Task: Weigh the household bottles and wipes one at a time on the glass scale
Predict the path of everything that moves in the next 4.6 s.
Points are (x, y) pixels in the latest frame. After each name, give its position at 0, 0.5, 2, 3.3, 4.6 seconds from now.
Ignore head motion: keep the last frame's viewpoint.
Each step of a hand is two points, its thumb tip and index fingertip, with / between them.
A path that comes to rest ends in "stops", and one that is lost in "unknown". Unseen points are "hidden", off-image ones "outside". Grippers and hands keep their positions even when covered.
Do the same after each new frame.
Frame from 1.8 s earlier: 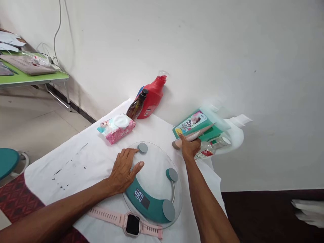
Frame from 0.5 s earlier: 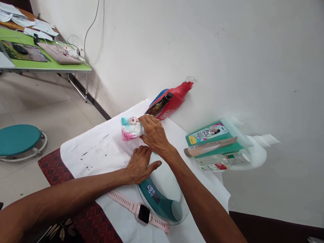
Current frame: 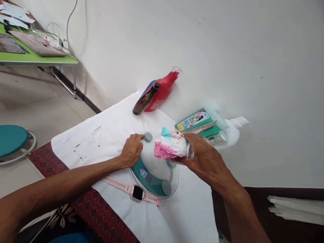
pink wet wipes pack: (171, 145) (161, 157) (160, 154) (193, 159) (193, 159)
dark olive pump bottle: (145, 99) (145, 99) (145, 99) (145, 99) (177, 149)
right hand: (173, 148)/(176, 140) (173, 151)/(180, 140) (156, 162)/(167, 138) (150, 104)/(163, 101) (186, 141)/(186, 137)

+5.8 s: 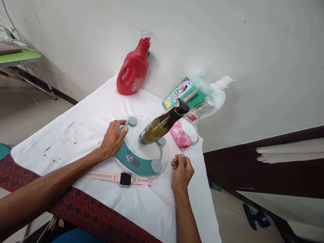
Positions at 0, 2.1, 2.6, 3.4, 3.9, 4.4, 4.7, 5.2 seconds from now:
red OMO detergent jug: (134, 69) hidden (137, 72) (181, 107) (176, 127) (172, 129) stops

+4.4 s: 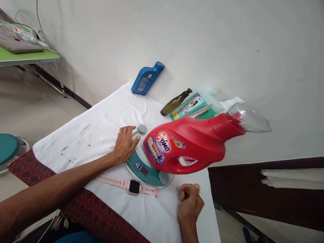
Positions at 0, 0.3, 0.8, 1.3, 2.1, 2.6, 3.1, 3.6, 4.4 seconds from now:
red OMO detergent jug: (188, 144) (188, 144) (188, 144) (188, 144) (188, 144) (185, 142) (249, 183) (218, 160) (213, 154)
right hand: (202, 180)/(185, 187) (190, 177)/(180, 189) (185, 174)/(180, 187) (190, 177)/(182, 190) (210, 184)/(199, 170) (213, 152)/(202, 168) (292, 206)/(264, 218) (238, 167)/(222, 177) (149, 102)/(161, 100)

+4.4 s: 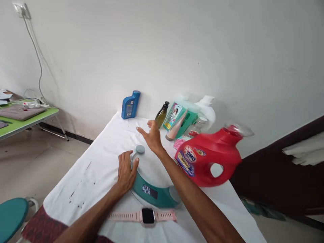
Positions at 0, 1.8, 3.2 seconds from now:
blue motor oil bottle: (131, 106) (164, 126) (176, 126)
right hand: (137, 127)/(146, 122) (161, 130)/(166, 132) (209, 180)/(195, 192)

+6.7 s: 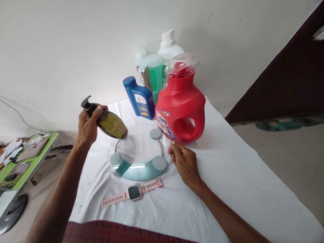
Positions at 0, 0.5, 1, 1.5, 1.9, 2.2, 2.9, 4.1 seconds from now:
dark olive pump bottle: (108, 122) (129, 135) (129, 132) (129, 132) (129, 132) (128, 133) (99, 99) (99, 98)
left hand: (102, 105)/(103, 109) (132, 121)/(129, 121) (101, 145)/(100, 142) (101, 152)/(101, 151) (104, 149)/(97, 143) (138, 141)/(126, 128) (106, 99)/(98, 100) (138, 85)/(134, 89)

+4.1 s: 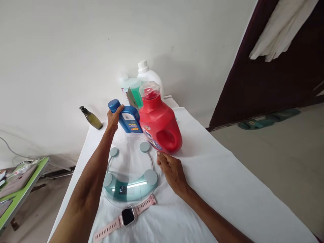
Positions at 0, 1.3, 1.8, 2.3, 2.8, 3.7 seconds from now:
blue motor oil bottle: (128, 117) (116, 148) (116, 148) (116, 148) (100, 143) (80, 136)
left hand: (123, 105)/(121, 109) (79, 151)/(92, 143) (90, 167)/(96, 169) (93, 167)/(98, 169) unknown

